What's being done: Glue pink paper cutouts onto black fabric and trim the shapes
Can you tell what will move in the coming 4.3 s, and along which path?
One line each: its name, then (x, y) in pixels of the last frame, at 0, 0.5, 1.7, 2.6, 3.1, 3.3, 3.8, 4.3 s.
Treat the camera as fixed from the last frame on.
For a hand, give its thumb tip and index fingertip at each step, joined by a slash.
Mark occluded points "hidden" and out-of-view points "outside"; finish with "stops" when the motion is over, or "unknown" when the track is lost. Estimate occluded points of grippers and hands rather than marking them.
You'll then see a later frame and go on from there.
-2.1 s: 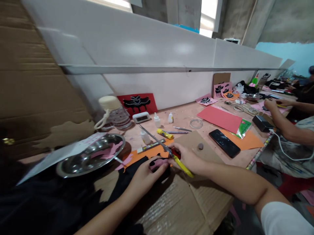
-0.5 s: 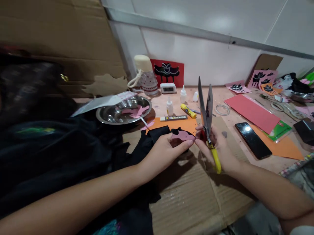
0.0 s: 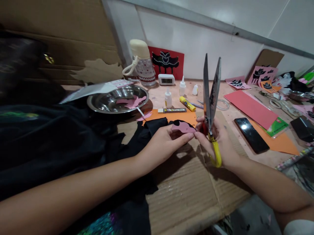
yellow-handled scissors: (210, 127) (207, 126) (197, 130) (196, 129) stops
pink paper cutout on black fabric: (184, 127) (181, 127) (164, 108) (164, 108) (164, 108) (164, 108) (162, 106) (161, 104)
left hand: (195, 134)/(193, 135) (195, 130)/(190, 132) (184, 111)/(182, 115) (185, 114)/(183, 116) (189, 113)/(182, 116) (189, 113)/(181, 116) (188, 113)/(178, 114) (180, 111)/(176, 116)
right hand: (192, 133)/(197, 122) (191, 134)/(195, 125) (188, 153)/(190, 140) (188, 151)/(190, 140) (186, 150)/(190, 140) (186, 150)/(191, 140) (184, 149)/(190, 140) (187, 152)/(189, 139)

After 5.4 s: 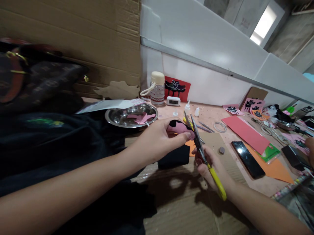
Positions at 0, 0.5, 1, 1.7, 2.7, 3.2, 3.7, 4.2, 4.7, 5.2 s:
pink paper cutout on black fabric: (180, 128) (180, 127) (183, 122) (183, 126) (184, 127) (183, 127) (184, 126) (185, 125) (186, 124) (188, 123)

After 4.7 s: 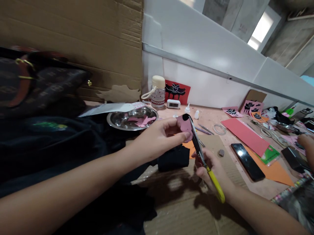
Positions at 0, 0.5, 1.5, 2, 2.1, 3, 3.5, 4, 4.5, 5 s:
pink paper cutout on black fabric: (185, 127) (188, 125) (189, 129) (188, 130) (188, 130) (188, 133) stops
left hand: (195, 137)/(187, 137) (194, 135)/(186, 136) (197, 139)/(186, 140) (195, 137)/(185, 141) (195, 134)/(185, 141) (194, 137)/(188, 144) (193, 137)/(187, 144) (192, 135)/(189, 147) stops

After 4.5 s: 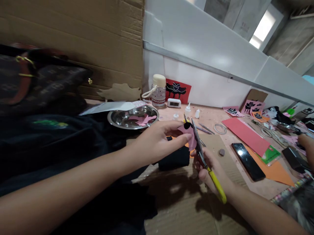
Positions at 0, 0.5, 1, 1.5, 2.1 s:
yellow-handled scissors: (200, 150) (200, 150) (200, 151) (200, 152) (208, 146)
pink paper cutout on black fabric: (189, 134) (189, 135) (188, 135) (187, 134) (199, 124)
left hand: (192, 135)/(190, 147) (191, 136)/(191, 146) (193, 138)/(191, 148) (192, 135)/(189, 147) (203, 124)/(198, 136)
right hand: (195, 174)/(192, 159) (195, 175)/(192, 160) (194, 173)/(193, 161) (200, 180)/(190, 160) (208, 165)/(197, 152)

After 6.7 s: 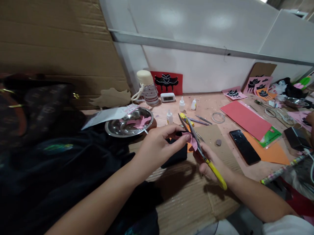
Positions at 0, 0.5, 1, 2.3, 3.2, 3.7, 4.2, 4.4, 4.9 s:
pink paper cutout on black fabric: (192, 140) (192, 140) (192, 140) (186, 135) (186, 135) (184, 135) (184, 134) stops
left hand: (190, 135)/(190, 138) (190, 136)/(190, 139) (191, 136)/(191, 138) (194, 134)/(186, 138) (194, 134)/(187, 137) (192, 133)/(185, 138) (190, 132)/(183, 138) (190, 132)/(182, 138) (190, 131)/(181, 138)

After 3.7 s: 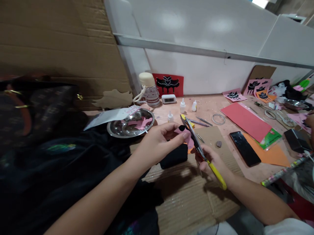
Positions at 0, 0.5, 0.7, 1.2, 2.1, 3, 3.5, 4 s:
pink paper cutout on black fabric: (185, 136) (185, 135) (184, 135) (183, 134) (183, 139) (183, 141) stops
left hand: (193, 134)/(186, 139) (191, 133)/(184, 139) (191, 133)/(183, 139) (191, 132)/(182, 139) (193, 138)/(183, 143) (189, 134)/(183, 144) (188, 136)/(182, 148) (189, 136)/(183, 148)

